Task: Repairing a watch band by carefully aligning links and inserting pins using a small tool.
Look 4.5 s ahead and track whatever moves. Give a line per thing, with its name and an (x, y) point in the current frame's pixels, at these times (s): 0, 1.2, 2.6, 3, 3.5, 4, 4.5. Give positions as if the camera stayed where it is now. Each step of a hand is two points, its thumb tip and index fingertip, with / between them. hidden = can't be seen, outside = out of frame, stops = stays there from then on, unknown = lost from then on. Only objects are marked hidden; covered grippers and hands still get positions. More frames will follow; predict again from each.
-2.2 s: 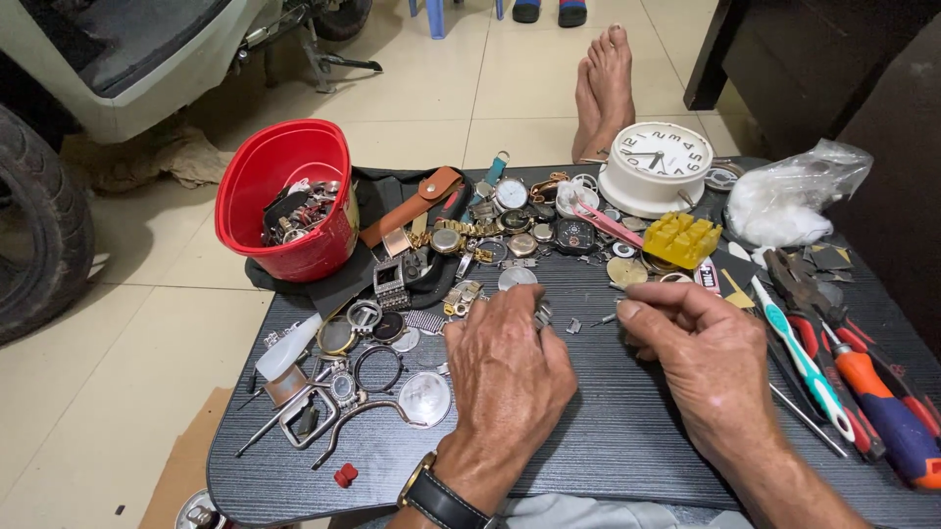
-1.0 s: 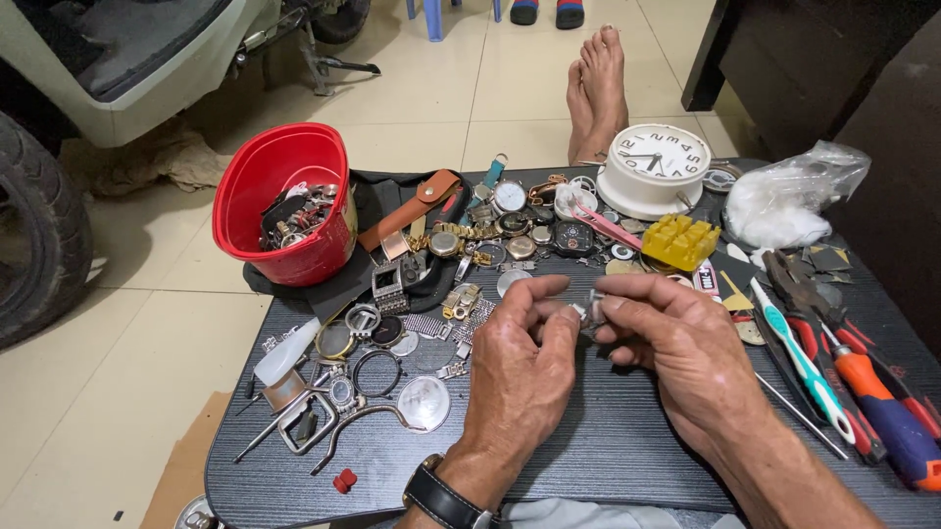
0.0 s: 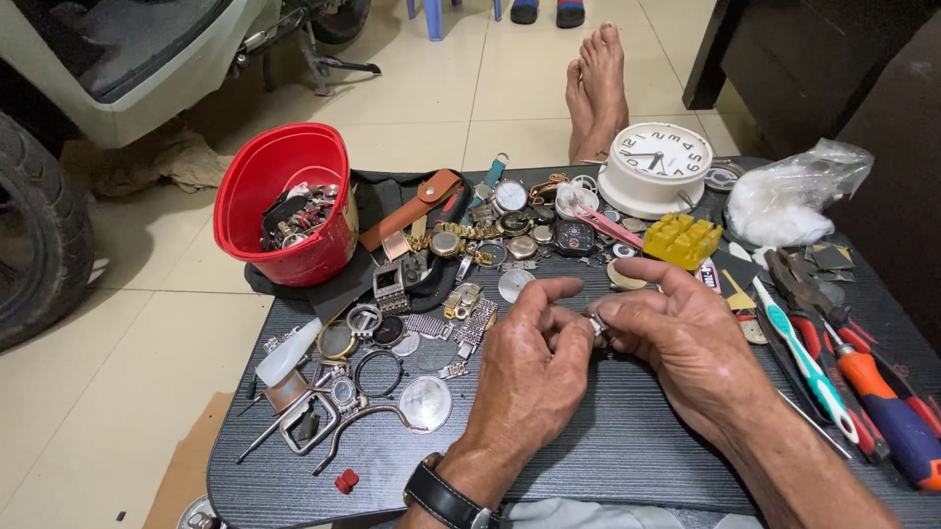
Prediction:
silver metal-band wristwatch: (595, 326) (603, 346) (530, 361) stops
left hand: (580, 329)/(579, 291) (586, 335)/(585, 304) (518, 305)/(507, 285) (518, 307)/(503, 290) (521, 307)/(506, 286) stops
right hand: (614, 309)/(616, 265) (611, 320)/(615, 271) (570, 345)/(567, 333) (572, 327)/(568, 312) (585, 295)/(592, 300) (598, 302)/(595, 301) (605, 323)/(604, 316)

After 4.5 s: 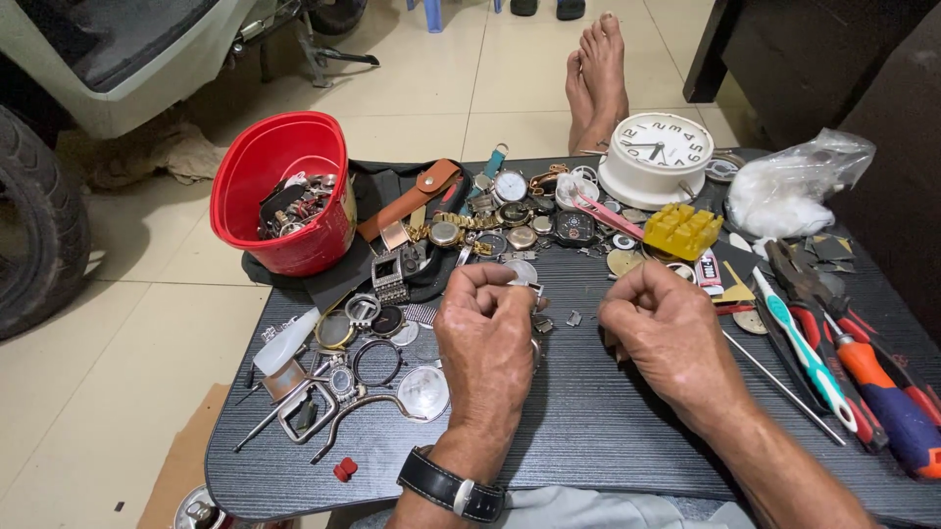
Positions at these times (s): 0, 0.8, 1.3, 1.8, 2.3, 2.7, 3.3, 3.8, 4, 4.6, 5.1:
silver metal-band wristwatch: (535, 347) (533, 351) (533, 352) (536, 351) (536, 352) (539, 344) (530, 309) (525, 305) (535, 313) (545, 423) (543, 429)
left hand: (526, 300)/(514, 281) (518, 295)/(506, 279) (511, 298)/(502, 281) (516, 299)/(507, 281) (521, 297)/(512, 278) (526, 285)/(526, 267) (485, 261)/(480, 237) (476, 263)/(468, 240) (490, 270)/(486, 250) (554, 307)/(568, 291) (564, 316)/(570, 286)
right hand: (608, 315)/(607, 308) (580, 299)/(573, 288) (548, 296)/(544, 293) (550, 300)/(542, 291) (553, 289)/(544, 281) (590, 326)/(577, 317) (575, 372)/(564, 358) (591, 367)/(585, 356) (596, 375)/(589, 366) (587, 324)/(578, 328) (590, 309)/(586, 310)

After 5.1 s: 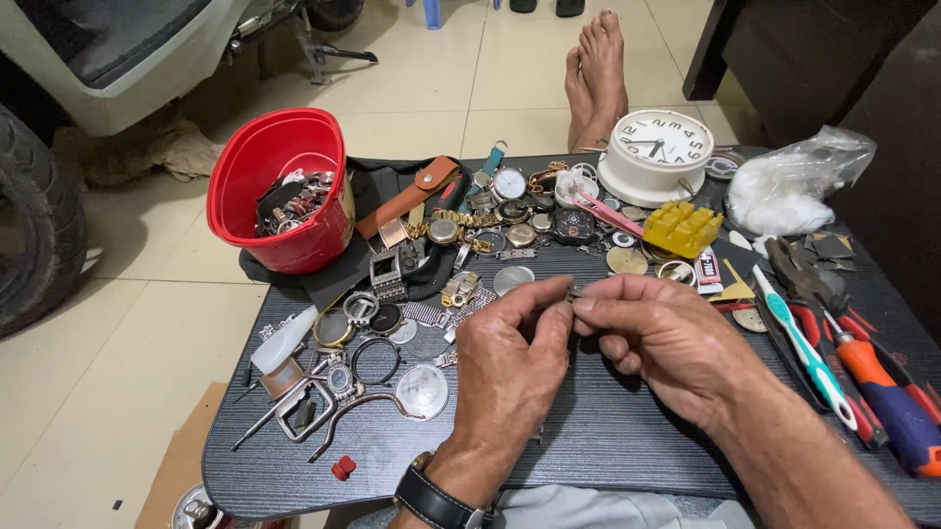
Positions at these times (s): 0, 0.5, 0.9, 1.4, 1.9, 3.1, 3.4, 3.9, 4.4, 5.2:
silver metal-band wristwatch: (541, 426) (551, 360) (539, 358) (538, 358) (545, 367) (582, 316) (583, 319) (586, 320) (588, 316) (592, 311)
small silver band link: (573, 297) (571, 288) (554, 292) (554, 292) (554, 292) hidden hidden hidden hidden hidden
small curved metal end link: (574, 319) (574, 319) (574, 319) (574, 319) (574, 319) (587, 305) (591, 302) (592, 302) (590, 308) hidden
left hand: (562, 313)/(568, 283) (543, 316)/(527, 276) (521, 309)/(511, 280) (516, 311)/(508, 278) (530, 314)/(524, 280) (567, 317)/(566, 312) (565, 306)/(576, 313) (571, 311)/(573, 316) (572, 313)/(569, 326) (586, 324)/(580, 331)
right hand: (588, 307)/(584, 307) (579, 308)/(580, 310) (568, 299)/(575, 304) (557, 328)/(561, 318) (595, 316)/(595, 310) (603, 323)/(590, 324) (603, 307)/(592, 321) (605, 308)/(598, 325) (607, 310)/(598, 332) (607, 316)/(603, 330)

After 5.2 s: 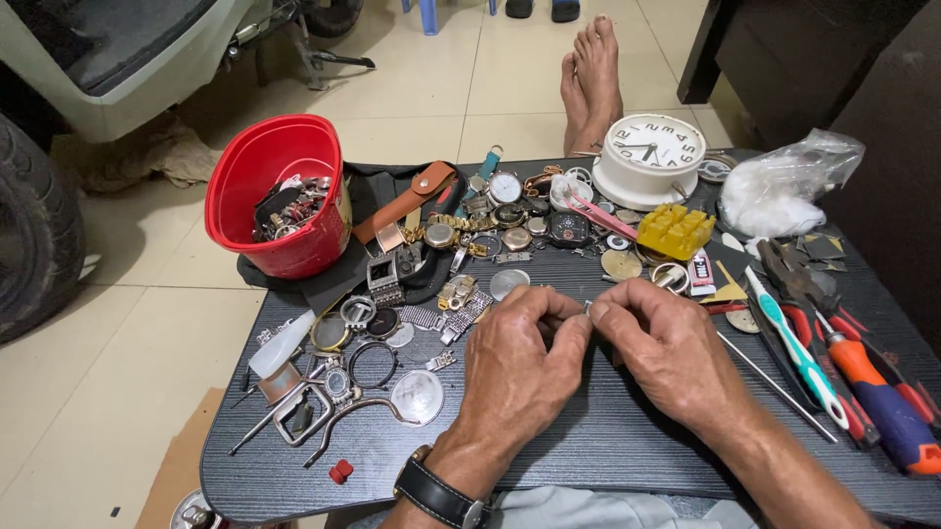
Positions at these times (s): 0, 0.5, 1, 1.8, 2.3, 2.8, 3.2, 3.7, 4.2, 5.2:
left hand: (580, 325)/(575, 331) (582, 325)/(573, 333) (579, 319)/(582, 320) (579, 314)/(580, 326) (581, 323)/(576, 324) (576, 316)/(572, 317) (575, 320)/(574, 316) (579, 316)/(577, 326) (583, 324)/(582, 320) (575, 331)/(570, 285)

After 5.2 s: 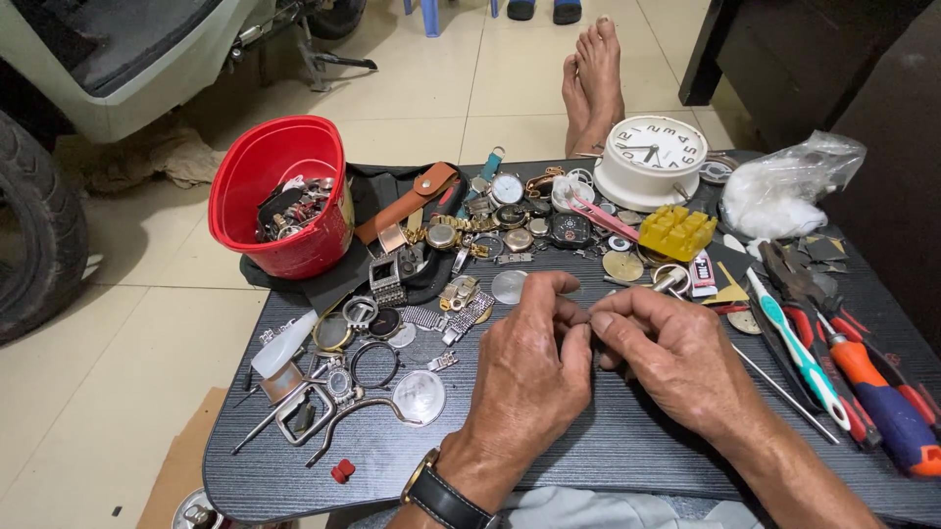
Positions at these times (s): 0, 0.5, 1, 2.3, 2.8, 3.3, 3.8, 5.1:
left hand: (575, 333)/(571, 287) (583, 333)/(586, 297) (585, 331)/(587, 331) (591, 331)/(592, 330) (595, 341)/(605, 335) (577, 318)/(587, 311) (579, 317)/(584, 307) (565, 302)/(570, 318)
right hand: (604, 329)/(591, 334) (608, 327)/(593, 326) (610, 323)/(603, 304) (618, 331)/(630, 307) (619, 338)/(655, 312) (609, 330)/(602, 317) (606, 329)/(598, 326) (603, 322)/(595, 314)

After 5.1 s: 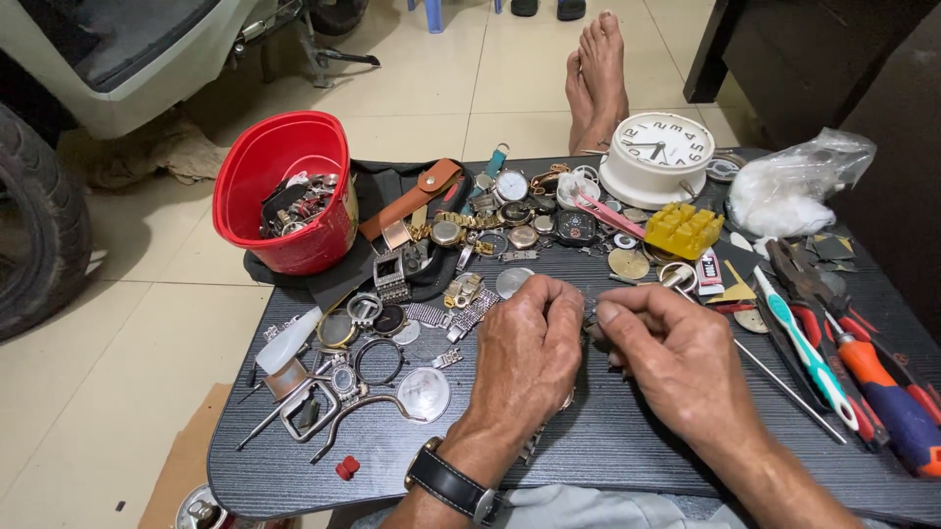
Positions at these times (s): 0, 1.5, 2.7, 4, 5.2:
left hand: (570, 300)/(574, 316) (589, 316)/(592, 320) (595, 313)/(598, 313) (590, 311)/(596, 309) (588, 315)/(589, 315)
right hand: (608, 320)/(599, 312) (608, 330)/(598, 339) (614, 312)/(604, 312) (616, 315)/(606, 316) (613, 315)/(600, 322)

